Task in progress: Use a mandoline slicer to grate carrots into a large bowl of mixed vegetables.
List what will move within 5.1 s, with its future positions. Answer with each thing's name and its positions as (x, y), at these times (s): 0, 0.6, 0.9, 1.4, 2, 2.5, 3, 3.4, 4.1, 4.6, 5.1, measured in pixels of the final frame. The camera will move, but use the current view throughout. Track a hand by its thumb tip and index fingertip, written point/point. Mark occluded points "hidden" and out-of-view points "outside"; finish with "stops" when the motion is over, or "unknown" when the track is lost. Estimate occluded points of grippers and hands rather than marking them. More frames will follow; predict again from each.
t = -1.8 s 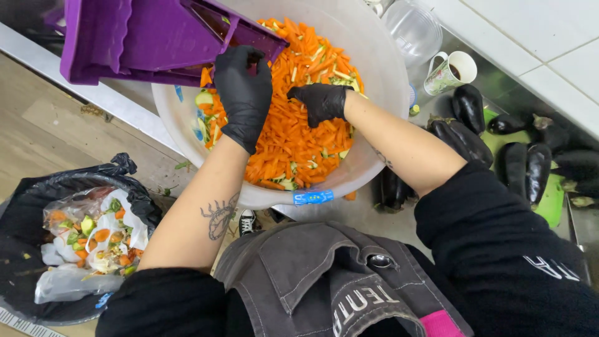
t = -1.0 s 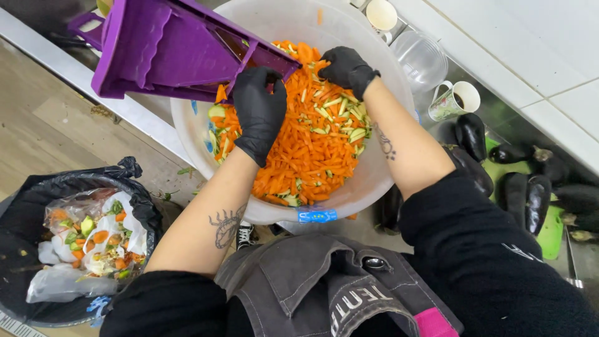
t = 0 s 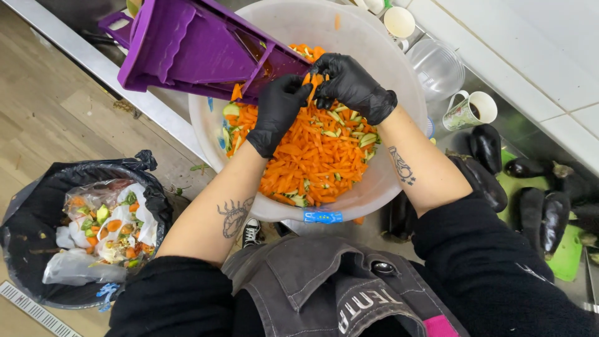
flat carrot slice: (314, 82) (305, 82) (299, 83) (297, 85) (301, 81) hidden hidden hidden hidden hidden hidden
flat carrot slice: hidden hidden hidden hidden hidden hidden hidden (303, 74) (300, 90) hidden hidden
left hand: (311, 89)/(307, 86) (306, 93)/(296, 82) (300, 90)/(291, 74) (299, 93)/(288, 79) (300, 95)/(291, 82) (299, 97)/(288, 83) (294, 89)/(287, 81) (305, 87)/(300, 84) (301, 91)/(293, 89) (285, 84)/(278, 85) (304, 97)/(301, 84)
right hand: (316, 94)/(309, 79) (309, 89)/(311, 87) (312, 88)/(303, 84) (307, 100)/(308, 72) (308, 84)/(308, 81) (333, 44)/(331, 31) (332, 50)/(330, 46) (307, 78)/(302, 74) (307, 95)/(305, 102) (286, 164)/(269, 151) (296, 100)/(291, 96)

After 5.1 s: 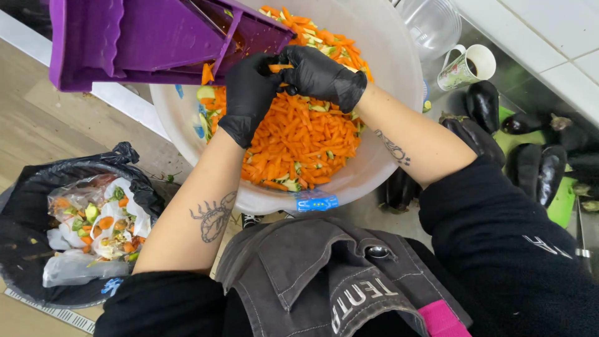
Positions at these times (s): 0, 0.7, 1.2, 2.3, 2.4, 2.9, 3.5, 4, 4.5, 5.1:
flat carrot slice: hidden (297, 32) (308, 52) (308, 61) (307, 69) (306, 70) (305, 83) (303, 79) (303, 74) hidden
left hand: (284, 74)/(279, 59) (262, 60)/(261, 53) (291, 58)/(278, 44) (304, 68)/(298, 65) (306, 62)/(296, 71) (299, 62)/(291, 73) (308, 69)/(300, 85) (306, 64)/(296, 84) (303, 62)/(298, 84) unknown
right hand: (275, 78)/(269, 73) (294, 42)/(291, 20) (307, 55)/(305, 51) (305, 78)/(309, 63) (303, 85)/(308, 72) (301, 83)/(300, 64) (303, 94)/(304, 67) (294, 92)/(304, 61) (298, 89)/(301, 67) (425, 125)/(429, 123)

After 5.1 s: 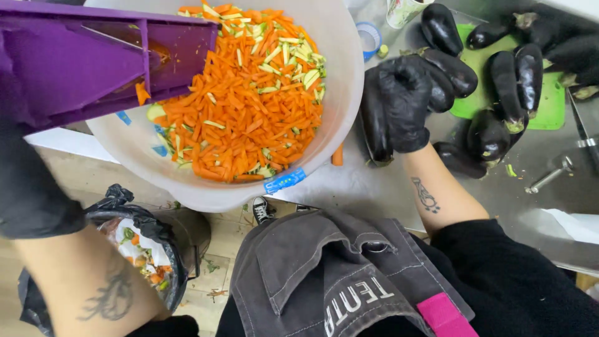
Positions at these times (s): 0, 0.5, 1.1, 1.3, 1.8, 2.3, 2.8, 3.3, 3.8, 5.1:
purple mandoline slicer: hidden hidden (247, 145) (257, 139) (270, 143) (274, 144) (277, 142) (273, 142) (276, 140) (276, 138)
peeled whole carrot: (337, 156) (331, 156) (382, 114) (396, 67) (238, 141) (210, 121) (205, 131) (245, 188) (208, 126) (232, 166)
right hand: (375, 78)/(378, 75) (322, 136)/(322, 127) (388, 105)/(393, 100) (421, 56)/(411, 58) (250, 136)/(262, 123) (236, 128)/(251, 119) (231, 140)/(251, 130) (256, 166)/(261, 156) (225, 123)/(222, 111) (257, 158)/(241, 142)

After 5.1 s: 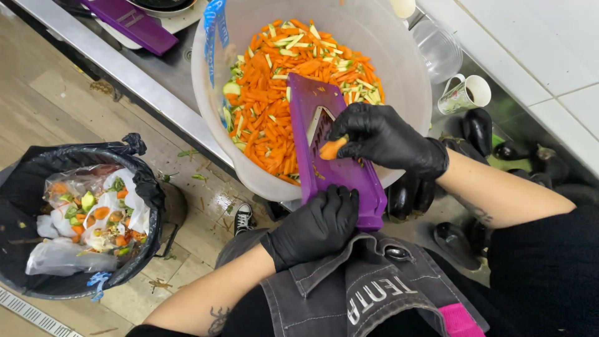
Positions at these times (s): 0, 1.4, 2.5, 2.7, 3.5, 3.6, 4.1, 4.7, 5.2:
peeled whole carrot: (332, 148) (304, 84) (301, 69) (186, 53) hidden hidden hidden hidden hidden
flat carrot slice: hidden hidden hidden hidden (265, 41) (270, 33) (280, 46) (278, 60) (277, 44)
right hand: (339, 155)/(334, 137) (307, 88)/(309, 76) (302, 73)/(299, 65) (216, 42)/(205, 22) (267, 50)/(263, 37) (268, 43)/(269, 36) (281, 51)/(273, 44) (279, 61)/(276, 55) (274, 46)/(274, 45)

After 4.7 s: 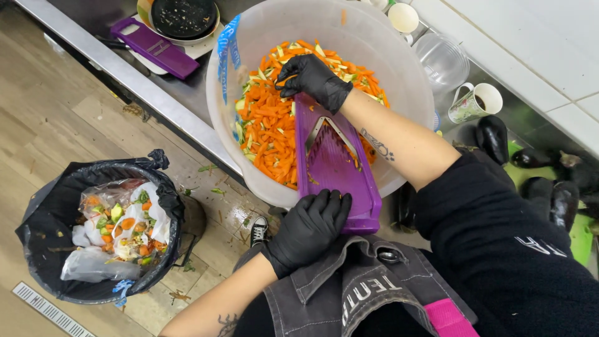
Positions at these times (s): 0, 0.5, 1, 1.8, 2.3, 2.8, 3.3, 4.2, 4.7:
flat carrot slice: (285, 81) (283, 67) (280, 57) (284, 71) (284, 63) hidden hidden hidden hidden
flat carrot slice: hidden hidden hidden hidden hidden hidden (306, 80) (272, 71) (275, 77)
left hand: (334, 223)/(345, 193) (335, 222)/(345, 192) (334, 223)/(343, 193) (285, 73)/(275, 67) (277, 64)/(275, 82) (257, 65)/(255, 71) (258, 71)/(255, 72) (278, 71)/(268, 71) (275, 86)/(269, 75)
right hand: (285, 82)/(282, 77) (280, 69)/(280, 68) (281, 58)/(280, 54) (287, 74)/(290, 75) (284, 68)/(281, 71) (292, 59)/(289, 59) (313, 85)/(315, 74) (280, 77)/(278, 75) (280, 77)/(277, 77)

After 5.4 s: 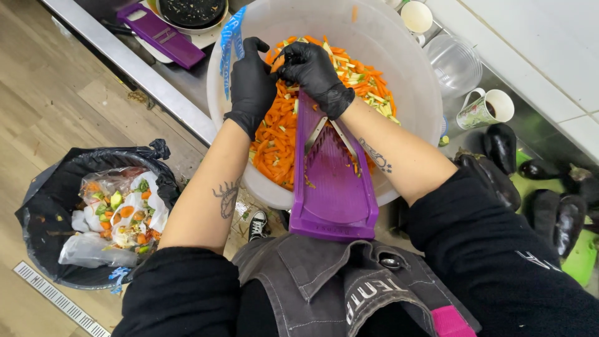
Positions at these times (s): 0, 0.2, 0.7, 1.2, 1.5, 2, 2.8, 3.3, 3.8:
left hand: (276, 71)/(262, 47) (273, 69)/(263, 49) (279, 58)/(264, 44) (279, 66)/(265, 48) (274, 63)/(260, 48) (269, 89)/(267, 87) (292, 76)/(283, 67) (297, 62)/(293, 44) (299, 62)/(295, 48)
right hand: (281, 71)/(277, 64) (280, 68)/(281, 65) (281, 63)/(276, 62) (281, 60)/(275, 60) (284, 52)/(285, 55) (321, 30)/(320, 19) (322, 46)/(318, 41) (303, 71)/(303, 59) (306, 61)/(305, 53)

